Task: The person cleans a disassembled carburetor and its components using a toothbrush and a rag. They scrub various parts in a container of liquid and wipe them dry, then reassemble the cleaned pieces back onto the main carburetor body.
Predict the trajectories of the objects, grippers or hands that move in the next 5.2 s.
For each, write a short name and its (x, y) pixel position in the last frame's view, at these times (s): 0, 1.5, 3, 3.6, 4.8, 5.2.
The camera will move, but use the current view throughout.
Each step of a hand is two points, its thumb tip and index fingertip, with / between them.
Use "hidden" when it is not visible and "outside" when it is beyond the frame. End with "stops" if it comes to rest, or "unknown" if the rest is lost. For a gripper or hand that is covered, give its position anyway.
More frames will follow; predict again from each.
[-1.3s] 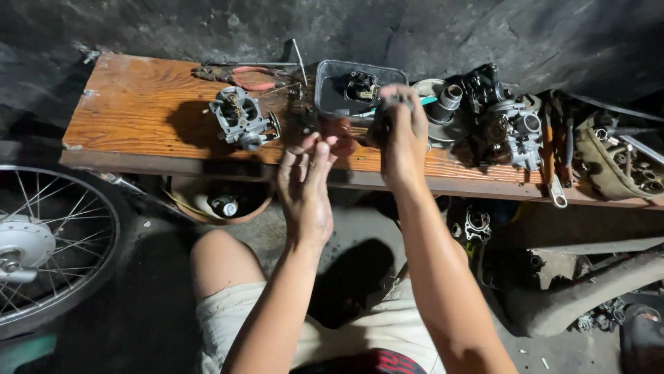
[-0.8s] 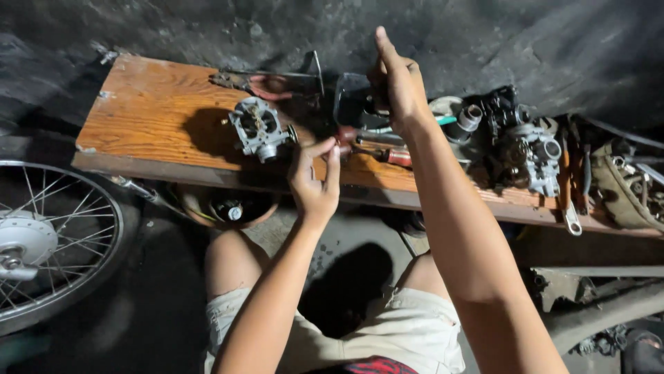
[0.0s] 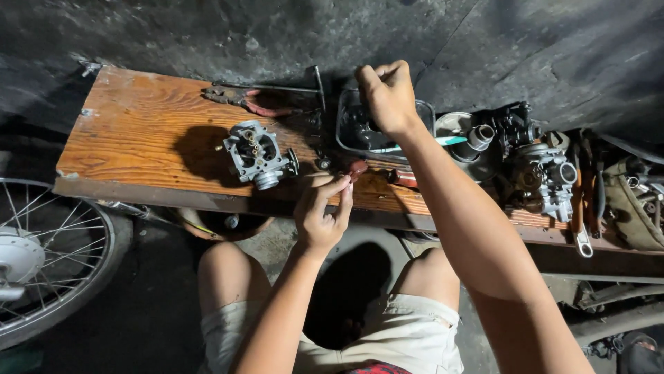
reddish-brown carburetor float: (355, 169) (374, 207) (375, 206) (386, 232) (388, 223) (390, 228)
grey rag: (382, 79) (403, 196) (398, 220) (422, 231) (428, 219) (413, 224)
left hand: (348, 184)/(345, 177) (374, 219)/(368, 195) (368, 219)/(361, 204) (406, 232)/(389, 215) (386, 238)/(382, 206) (391, 242)/(391, 206)
right hand: (366, 70)/(382, 75) (383, 200)/(388, 187) (378, 228)/(396, 202) (404, 230)/(408, 223) (450, 210)/(420, 216) (403, 220)/(403, 209)

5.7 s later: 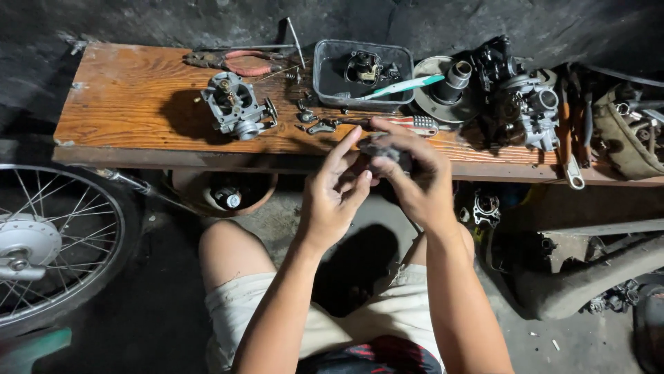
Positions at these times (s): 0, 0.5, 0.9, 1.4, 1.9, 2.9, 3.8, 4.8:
reddish-brown carburetor float: (362, 160) (359, 159) (375, 167) (401, 156) (387, 177) (386, 126) (403, 123) (406, 144)
grey rag: (386, 154) (398, 149) (388, 164) (364, 180) (366, 172) (232, 39) (235, 56) (227, 47)
left hand: (366, 177)/(356, 131) (357, 176)/(345, 137) (385, 176)/(382, 146) (366, 177)/(358, 156) (358, 170)/(372, 143) (234, 52)/(214, 17) (217, 31)/(212, 31) (355, 147)/(363, 138)
right hand: (369, 160)/(375, 145) (397, 151)/(401, 137) (386, 179)/(392, 140) (427, 163)/(393, 139) (390, 180)/(383, 151) (379, 136)/(399, 112) (392, 132)/(415, 111) (405, 128)/(391, 124)

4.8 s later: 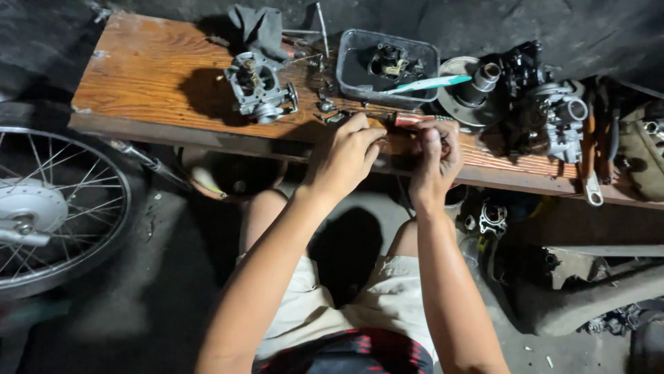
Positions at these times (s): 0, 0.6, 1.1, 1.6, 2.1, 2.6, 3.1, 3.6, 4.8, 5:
reddish-brown carburetor float: (432, 146) (427, 131) (409, 132) (413, 155) (406, 168) (402, 170) (401, 170) (415, 155) (428, 137) (425, 138)
tiny metal float needle: hidden hidden (398, 126) (398, 144) (392, 158) (386, 159) (381, 159) (371, 151) (324, 136) hidden
left hand: (377, 144)/(387, 135) (379, 138)/(382, 139) (396, 129)/(396, 127) (393, 153)/(386, 134) (391, 166)/(378, 154) (388, 168)/(374, 156) (383, 170)/(372, 159) (368, 154)/(360, 145) (322, 139)/(321, 140) (323, 130)/(327, 134)
right hand: (432, 129)/(417, 124) (438, 139)/(430, 101) (399, 149)/(422, 118) (386, 169)/(428, 131) (384, 189)/(416, 144) (383, 196)/(410, 150) (382, 195)/(409, 149) (402, 176)/(424, 136) (422, 149)/(438, 124) (419, 148)/(435, 123)

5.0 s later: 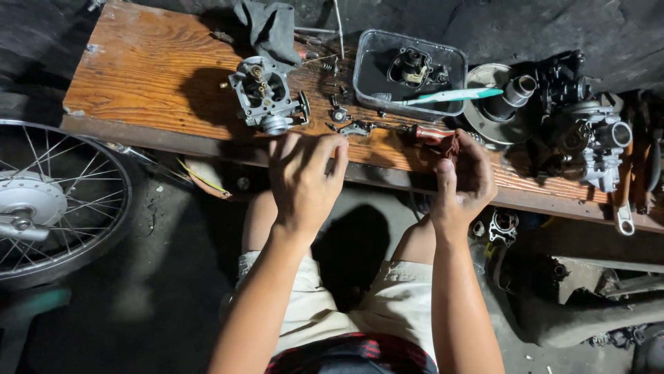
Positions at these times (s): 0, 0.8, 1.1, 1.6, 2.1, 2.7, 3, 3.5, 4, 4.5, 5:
reddish-brown carburetor float: (449, 149) (442, 143) (439, 142) (441, 142) (437, 140) (436, 140) (437, 137) (439, 136) (444, 136) (451, 134) (417, 140)
open silver carburetor body: (266, 95) (266, 95) (266, 95) (266, 95) (283, 133) (285, 132) (284, 132) (287, 109) (337, 138) (414, 142) (402, 143)
left hand: (340, 137)/(345, 142) (319, 58)/(322, 54) (319, 54)/(324, 54) (307, 22)/(298, 7) (302, 48)/(285, 102) (304, 109)/(297, 98) (294, 86)/(303, 85) (299, 145)/(287, 78) (349, 162)/(327, 104) (409, 163)/(404, 113) (402, 167)/(403, 115)
right hand: (442, 160)/(460, 133) (432, 155)/(451, 130) (430, 156)/(449, 131) (431, 154)/(450, 130) (430, 155)/(447, 131) (425, 149)/(443, 126) (425, 148)/(443, 125) (426, 148)/(445, 124) (433, 146)/(451, 122) (442, 149)/(470, 118) (398, 164)/(429, 116)

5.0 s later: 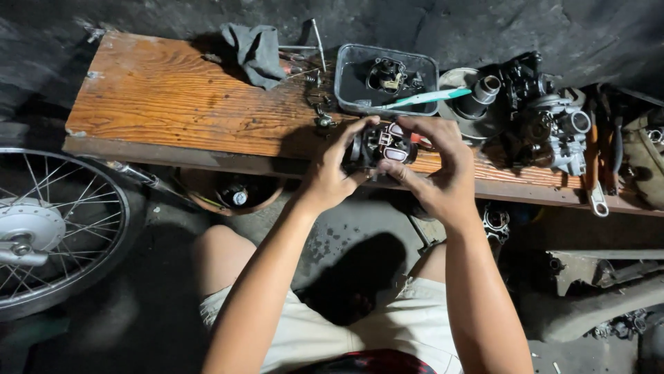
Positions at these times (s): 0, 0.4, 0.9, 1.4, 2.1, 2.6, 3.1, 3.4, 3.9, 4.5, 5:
reddish-brown carburetor float: (393, 143) (384, 143) (388, 143) (345, 127) (268, 87) (274, 83) (271, 86) (273, 84) (281, 84) stops
open silver carburetor body: (379, 146) (380, 148) (383, 146) (346, 131) (269, 95) (272, 92) (271, 95) (271, 94) (278, 95) stops
green and white toothbrush: (426, 98) (426, 98) (426, 98) (426, 98) (426, 98) (426, 98) (426, 98) (426, 98) (425, 101) (412, 98) (424, 107)
left hand: (384, 171)/(380, 123) (384, 170)/(379, 121) (385, 173)/(378, 123) (350, 154)/(333, 109) (286, 111)/(247, 81) (286, 117)/(248, 83) (284, 123)/(248, 91) (287, 120)/(246, 84) (292, 122)/(252, 86) (294, 125)/(247, 85) (299, 134)/(256, 87)
right hand: (378, 167)/(403, 121) (373, 165)/(386, 124) (410, 120)/(421, 92) (415, 114)/(414, 103) (421, 129)/(420, 119) (467, 103)/(476, 84) (458, 106)/(478, 80) (454, 106)/(474, 80) (450, 107)/(468, 75) (444, 101)/(449, 85) (434, 104)/(444, 101)

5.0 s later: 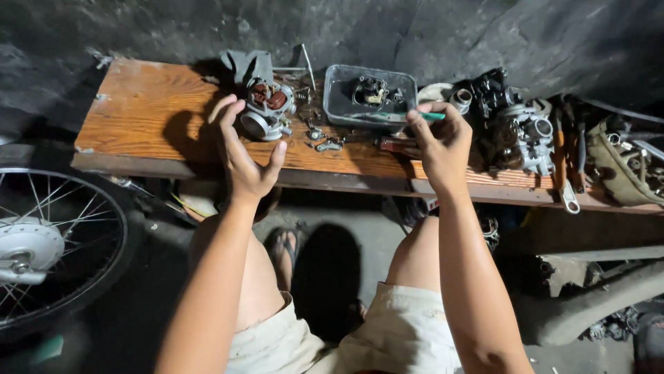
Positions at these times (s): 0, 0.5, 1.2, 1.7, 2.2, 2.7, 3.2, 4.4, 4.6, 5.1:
green and white toothbrush: (399, 117) (420, 105) (448, 110) (447, 111) (445, 113) (446, 110) (437, 97) (421, 94) (423, 93) (437, 93)
metal carburetor float bowl: (370, 91) (370, 91) (378, 98) (378, 98) (382, 102) (382, 83) (370, 87) (371, 90) (369, 90) (368, 79)
left hand: (287, 143)/(247, 103) (360, 132)/(365, 107) (367, 105)/(372, 95) (374, 100)/(375, 87) (388, 116)/(380, 82) (393, 105)/(387, 62) (391, 104)/(376, 66) (389, 113)/(371, 48) (391, 111)/(372, 51) (398, 97)/(374, 55)
right hand: (408, 114)/(417, 111) (449, 85)/(438, 93) (486, 90)/(468, 104) (486, 93)/(470, 106) (474, 92)/(458, 107) (477, 96)/(462, 106) (487, 96)/(467, 97) (465, 100)/(450, 99) (467, 99)/(453, 97) (486, 98)/(468, 96)

